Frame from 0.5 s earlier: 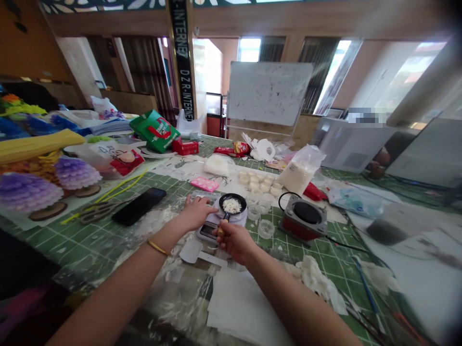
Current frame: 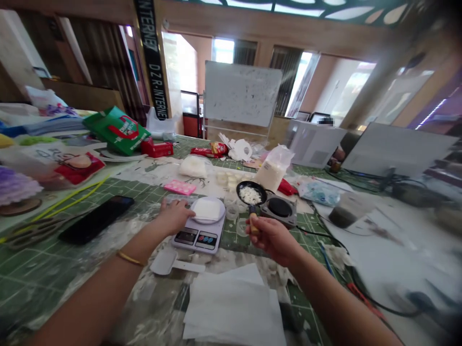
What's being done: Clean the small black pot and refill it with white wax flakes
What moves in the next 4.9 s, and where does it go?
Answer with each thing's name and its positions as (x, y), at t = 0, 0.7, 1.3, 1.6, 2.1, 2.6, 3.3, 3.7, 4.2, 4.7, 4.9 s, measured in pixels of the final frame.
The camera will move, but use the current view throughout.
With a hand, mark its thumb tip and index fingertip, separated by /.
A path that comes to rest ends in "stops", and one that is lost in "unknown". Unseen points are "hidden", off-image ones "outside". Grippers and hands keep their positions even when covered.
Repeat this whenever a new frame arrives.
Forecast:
small black pot with wooden handle: (250, 195) (284, 206) (288, 206) (288, 206) (288, 206) (288, 206) (288, 206) (288, 206) (288, 206) (292, 207) (292, 207)
crumpled white tissue: (278, 272) (278, 272) (287, 262) (267, 277) (283, 270) (300, 289) stops
small red electric hot plate: (279, 211) (279, 211) (279, 211) (279, 211) (279, 211) (279, 211) (282, 222) stops
left hand: (188, 215)/(195, 217) (200, 220)/(204, 210) (230, 226)/(253, 228) (244, 236)/(261, 237) (227, 225)/(250, 223) (259, 213)/(266, 220) (257, 202)/(256, 205) (256, 209)/(264, 214) (279, 226)/(295, 237) (272, 229)/(282, 232) (271, 229)/(274, 227)
right hand: (253, 216)/(249, 224) (291, 221)/(279, 228) (292, 263)/(286, 262) (277, 284)/(263, 269) (293, 285)/(277, 272) (321, 238)/(315, 235) (310, 234)/(305, 219) unknown

